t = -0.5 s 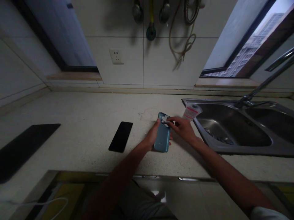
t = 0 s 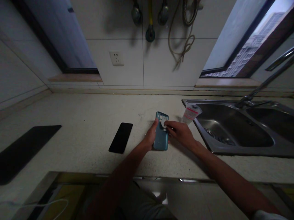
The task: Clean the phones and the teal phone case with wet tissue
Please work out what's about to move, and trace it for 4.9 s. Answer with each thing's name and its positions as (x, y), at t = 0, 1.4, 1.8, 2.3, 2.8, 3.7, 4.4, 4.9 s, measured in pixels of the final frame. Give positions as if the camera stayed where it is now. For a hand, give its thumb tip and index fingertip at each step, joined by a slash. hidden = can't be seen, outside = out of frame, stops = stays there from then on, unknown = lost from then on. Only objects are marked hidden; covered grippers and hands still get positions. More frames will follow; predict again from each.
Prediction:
teal phone case: (161, 132) (157, 128) (157, 129) (157, 132) (158, 134) (157, 134) (156, 133) (160, 143)
white wet tissue: (164, 125) (166, 127) (170, 123) (165, 128) (160, 131) (158, 134) (160, 127) (161, 124)
left hand: (156, 119)/(168, 125) (156, 119)/(163, 121) (158, 119)/(159, 120) (153, 119)/(162, 119) (154, 117)/(162, 122) (153, 117)/(164, 122) (150, 117)/(162, 116) (157, 121)/(168, 120)
right hand: (168, 127)/(164, 125) (165, 131)/(170, 135) (167, 127)/(172, 132) (166, 131)/(164, 133) (161, 135)/(158, 136) (160, 139)/(157, 140) (159, 137)/(155, 133) (159, 136)/(156, 128)

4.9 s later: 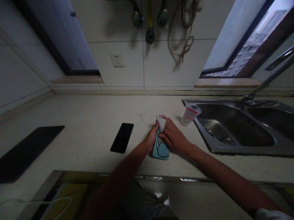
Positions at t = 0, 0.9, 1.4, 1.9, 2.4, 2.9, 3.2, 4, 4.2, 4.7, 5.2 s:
teal phone case: (161, 143) (150, 128) (160, 137) (162, 141) (161, 138) (155, 131) (163, 141) (156, 130) (154, 129) (153, 130) (155, 133)
white wet tissue: (161, 123) (158, 135) (166, 127) (165, 120) (157, 135) (158, 145) (164, 131) (156, 147) (158, 145) (167, 133) (166, 131)
left hand: (157, 121)/(169, 120) (139, 118)/(150, 114) (156, 119)/(168, 122) (159, 121)/(171, 127) (152, 120)/(168, 123) (146, 117)/(160, 120) (159, 119)/(170, 125) (145, 117)/(160, 118) (142, 118)/(156, 117) (141, 117)/(154, 117) (157, 117)/(154, 122)
right hand: (159, 136)/(156, 127) (165, 139)/(158, 137) (172, 125)/(169, 125) (169, 126)/(165, 126) (163, 143)/(156, 142) (163, 148)/(159, 149) (168, 133)/(162, 132) (160, 151)/(158, 151) (161, 148)/(159, 148) (170, 133)/(170, 135) (171, 133)/(170, 133)

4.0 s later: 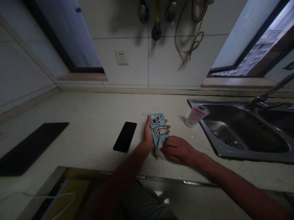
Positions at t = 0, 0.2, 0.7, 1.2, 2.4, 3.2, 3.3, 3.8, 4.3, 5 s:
teal phone case: (159, 130) (157, 129) (157, 130) (159, 134) (158, 153) stops
white smartphone with black screen: (125, 136) (125, 136) (125, 136) (125, 136) (124, 137) (135, 128) (140, 127) (155, 132) (153, 132) (150, 127)
white wet tissue: (160, 148) (162, 146) (171, 134) (171, 132) (176, 127) (178, 126) (179, 124) (179, 117) (162, 110) (161, 118)
left hand: (149, 117)/(164, 118) (145, 117)/(160, 117) (145, 116)/(158, 117) (162, 117)/(158, 122) (137, 121)/(131, 115) (140, 118)/(139, 120) (144, 115)/(147, 119) (151, 119)/(162, 118) (144, 114)/(161, 118) (137, 114)/(154, 113)
right hand: (164, 152)/(161, 152) (165, 150)/(163, 149) (175, 134)/(175, 136) (175, 134)/(175, 134) (179, 130)/(176, 124) (182, 124)/(177, 124) (185, 121)/(177, 123) (183, 113)/(179, 116) (163, 113)/(159, 107) (153, 150)/(142, 143)

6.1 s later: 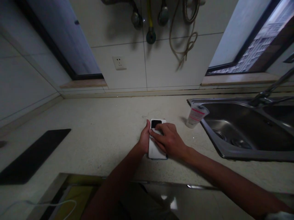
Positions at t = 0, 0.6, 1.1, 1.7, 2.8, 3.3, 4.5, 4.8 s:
white smartphone with black screen: (157, 140) (152, 131) (147, 129) (145, 129) (155, 135) (158, 144) (157, 136) (158, 139)
white wet tissue: (155, 130) (150, 141) (154, 138) (154, 135) (158, 122) (151, 125) (148, 134) (149, 135)
left hand: (150, 120)/(165, 124) (140, 117)/(157, 115) (132, 117)/(147, 112) (131, 118)/(145, 112) (145, 118)/(162, 119) (147, 120)/(164, 121) (144, 118)/(161, 118) (148, 119)/(162, 120)
right hand: (154, 137)/(150, 131) (153, 143)/(148, 140) (158, 143)/(152, 139) (159, 146)/(155, 147) (160, 131)/(159, 117) (156, 132)/(149, 125) (151, 145)/(147, 139) (153, 143)/(149, 142)

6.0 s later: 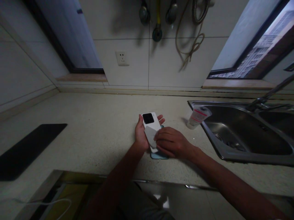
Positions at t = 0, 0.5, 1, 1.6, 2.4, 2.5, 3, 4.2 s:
white wet tissue: (151, 136) (153, 138) (154, 138) (152, 139) (153, 137) (156, 137) (165, 141) (161, 143)
left hand: (140, 115)/(156, 113) (139, 115)/(155, 111) (139, 114)/(155, 112) (142, 115)/(157, 112) (137, 114)/(147, 113) (139, 114)/(147, 113) (147, 114)/(152, 114) (134, 114)/(149, 110)
right hand: (157, 147)/(155, 148) (156, 148)/(154, 144) (157, 144)/(156, 143) (156, 147)/(153, 142) (161, 146)/(152, 141) (161, 145)/(154, 138) (162, 143)/(160, 138) (159, 134)/(157, 133)

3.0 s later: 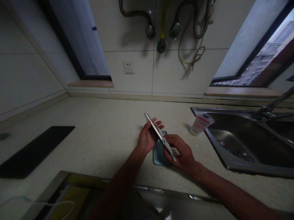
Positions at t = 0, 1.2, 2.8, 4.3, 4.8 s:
white smartphone with black screen: (158, 134) (153, 131) (160, 135) (154, 131) (152, 131)
white wet tissue: (168, 147) (164, 149) (153, 133) (151, 146) (159, 140)
left hand: (150, 120)/(155, 119) (138, 119)/(153, 116) (153, 124)/(169, 128) (144, 121)/(156, 119) (142, 120)/(154, 117)
right hand: (165, 149)/(163, 144) (163, 140)/(160, 139) (158, 149)/(151, 140) (157, 158)/(150, 159) (169, 150)/(162, 149)

